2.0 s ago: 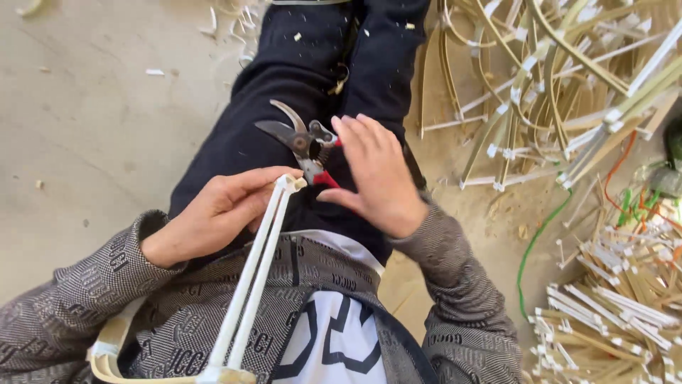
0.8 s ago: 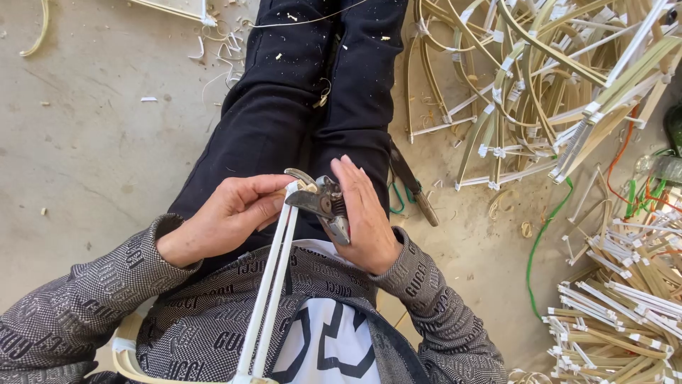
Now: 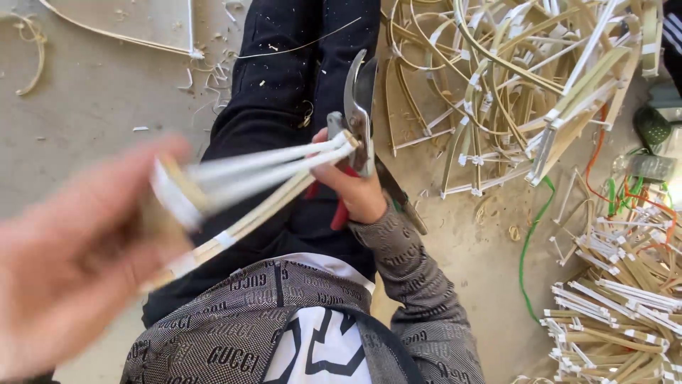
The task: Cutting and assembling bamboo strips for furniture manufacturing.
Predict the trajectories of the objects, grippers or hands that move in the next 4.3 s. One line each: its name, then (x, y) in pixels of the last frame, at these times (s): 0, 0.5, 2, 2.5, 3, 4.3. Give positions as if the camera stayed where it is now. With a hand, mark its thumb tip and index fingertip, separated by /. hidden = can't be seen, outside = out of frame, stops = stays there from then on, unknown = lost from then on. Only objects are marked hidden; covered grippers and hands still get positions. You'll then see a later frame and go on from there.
red-handled pruning shears: (357, 139) (314, 159) (277, 200) stops
arched bamboo frame with white crossbar: (240, 197) (187, 330) (605, 57) (615, 105) stops
arched bamboo frame with white crossbar: (133, 27) (133, 27) (133, 27) (158, 56) (276, 89) (312, 69)
left hand: (167, 253)/(175, 165) (276, 178)/(290, 160) (144, 52)/(157, 43) (63, 76)/(80, 43) (134, 140)/(159, 96) (237, 152)/(238, 111)
right hand: (316, 176)/(318, 140) (281, 197)/(288, 146) (484, 141)/(473, 110) (339, 123)/(336, 92) (346, 130)/(333, 114) (342, 122)/(322, 114)

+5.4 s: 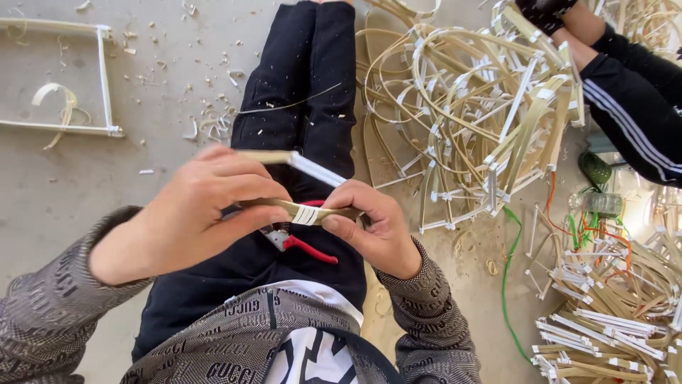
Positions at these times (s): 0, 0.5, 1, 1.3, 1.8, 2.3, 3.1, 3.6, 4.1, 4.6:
arched bamboo frame with white crossbar: (304, 192) (305, 199) (307, 202) (307, 203) (308, 205) (329, 190) (338, 202) (332, 223) (309, 223) (322, 229)
left hand: (276, 222)/(285, 194) (283, 213)/(281, 218) (289, 234)/(297, 211) (296, 234)/(304, 211) (298, 233)/(304, 212) (297, 206)/(306, 162) (306, 213)/(314, 182) (305, 214)/(312, 225) (316, 226)/(318, 233) (327, 264)/(331, 258)
right hand: (327, 222)/(328, 214) (319, 215)/(321, 218) (306, 235)/(318, 213) (309, 236)/(320, 213) (313, 233)/(324, 209) (402, 208)/(403, 183) (400, 215)/(399, 192) (385, 238)/(383, 212) (413, 259)/(399, 203) (365, 270)/(369, 275)

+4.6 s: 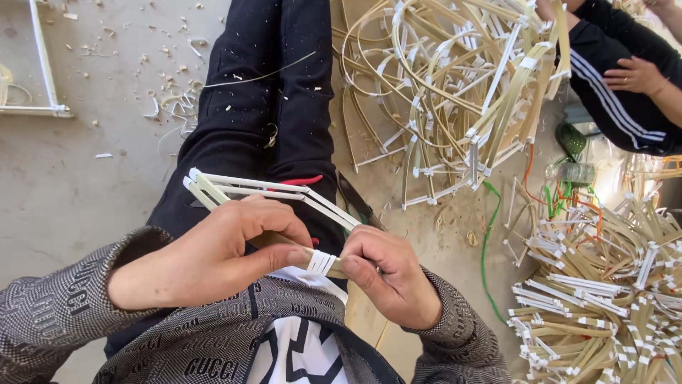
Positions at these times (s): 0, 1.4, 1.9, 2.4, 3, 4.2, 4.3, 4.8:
arched bamboo frame with white crossbar: (293, 224) (269, 175) (260, 229) (262, 229) (244, 236) (218, 244) (216, 247) (260, 271)
wooden-handled knife: (354, 197) (354, 197) hidden hidden hidden (343, 174) (339, 174) (293, 233)
left hand: (303, 259)/(307, 252) (204, 58)/(226, 27) (236, 116)/(264, 112) (261, 147)/(281, 147) (264, 158)/(281, 162) (234, 219)/(258, 199) (237, 223)/(263, 201) (248, 216)/(270, 206)
right hand: (344, 261)/(349, 265) (456, 153)/(455, 116) (309, 155)/(304, 137) (299, 159)/(292, 148) (298, 166)/(290, 154) (341, 180)/(353, 173) (341, 180)/(350, 173) (301, 226)/(286, 201)

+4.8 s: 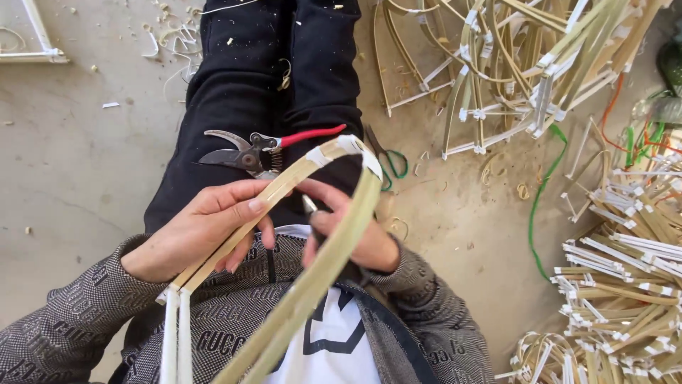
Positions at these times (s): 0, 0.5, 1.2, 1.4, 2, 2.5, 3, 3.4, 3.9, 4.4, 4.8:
arched bamboo frame with white crossbar: (272, 261) (264, 283) (261, 300) (249, 310) (244, 313) (251, 313) (256, 307) (259, 304) (261, 250) (201, 192) (181, 174)
wooden-handled knife: (313, 213) (299, 241) (282, 259) (286, 255) (272, 258) (269, 254) (267, 251) (278, 254) (260, 208) (287, 161) (245, 171)
left hand: (258, 200)/(287, 185) (248, 236)/(282, 218) (237, 250)/(278, 229) (226, 264)/(269, 236) (219, 270)/(264, 241) (226, 271)/(271, 239) (230, 267)/(272, 231) (227, 262)/(270, 232) (236, 214)/(261, 185) (203, 185)/(231, 177) (219, 187)/(241, 174)
right hand: (321, 211)/(307, 178) (297, 236)/(285, 212) (290, 255)/(281, 221) (296, 257)/(286, 243) (292, 262)/(278, 242) (293, 259)/(283, 242) (290, 257)/(282, 234) (286, 267)/(293, 222) (275, 217)/(263, 164) (302, 166)/(319, 93) (269, 169)/(247, 128)

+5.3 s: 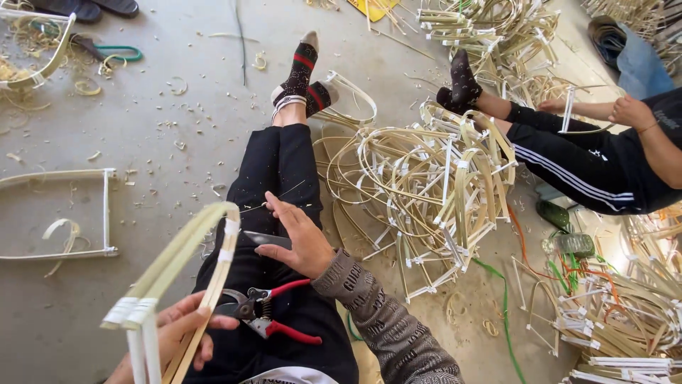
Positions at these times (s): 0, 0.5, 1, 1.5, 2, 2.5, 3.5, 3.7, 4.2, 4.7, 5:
red-handled pruning shears: (259, 310) (259, 310) (259, 310) (243, 271) (274, 246) (310, 258) (286, 269) (280, 275) (282, 280) (280, 277) (305, 250)
arched bamboo frame with white crossbar: (181, 293) (253, 209) (237, 243) (165, 279) (171, 374) (191, 374) (205, 370) (211, 373) (196, 382) (201, 379) (192, 310)
wooden-handled knife: (272, 241) (273, 224) (288, 208) stops
left hand: (209, 305)/(219, 297) (168, 269)/(215, 263) (173, 179)/(161, 143) (185, 211)/(193, 189) (224, 264)/(239, 251) (242, 273)/(256, 260) (240, 276)/(252, 256) (242, 278)/(254, 258) (244, 285)/(260, 267) (241, 280)/(256, 263) (178, 234)/(192, 215)
right hand: (259, 253)/(268, 194) (301, 209)/(295, 201) (262, 318)/(274, 306) (258, 317)/(252, 270) (288, 268)/(280, 243) (294, 282)/(291, 276) (289, 289)/(286, 250) (290, 298)/(281, 252) (285, 302)/(280, 256) (280, 287)/(278, 261) (290, 270)/(292, 257)

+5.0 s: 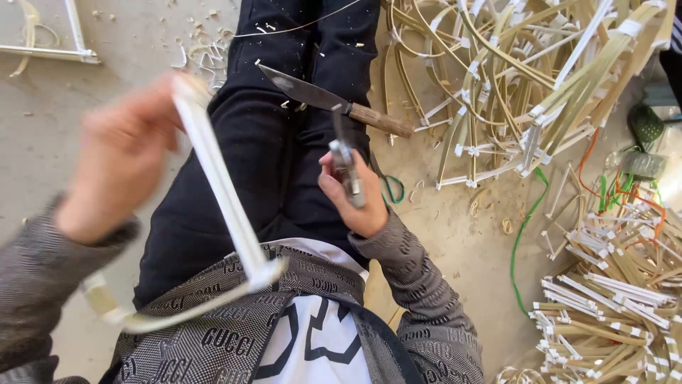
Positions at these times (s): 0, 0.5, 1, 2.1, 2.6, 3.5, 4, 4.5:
red-handled pruning shears: (344, 165) (339, 142) (341, 179) (294, 200) stops
arched bamboo frame with white crossbar: (197, 229) (250, 257) (245, 288) (232, 242) (244, 191) (337, 42) (634, 82) (634, 82)
arched bamboo frame with white crossbar: (41, 28) (41, 28) (41, 28) (41, 28) hidden hidden (99, 0) hidden
left hand: (177, 121)/(197, 94) (217, 232)/(255, 189) (280, 172)/(303, 156) (255, 145)/(273, 133) (282, 154)/(296, 143) unknown
right hand: (321, 185)/(326, 168) (297, 175)/(296, 142) (313, 205)/(320, 165) (281, 196)/(317, 130) (305, 154)/(326, 135) (463, 125)/(476, 118) (435, 147)/(434, 132) (346, 121)/(340, 106)

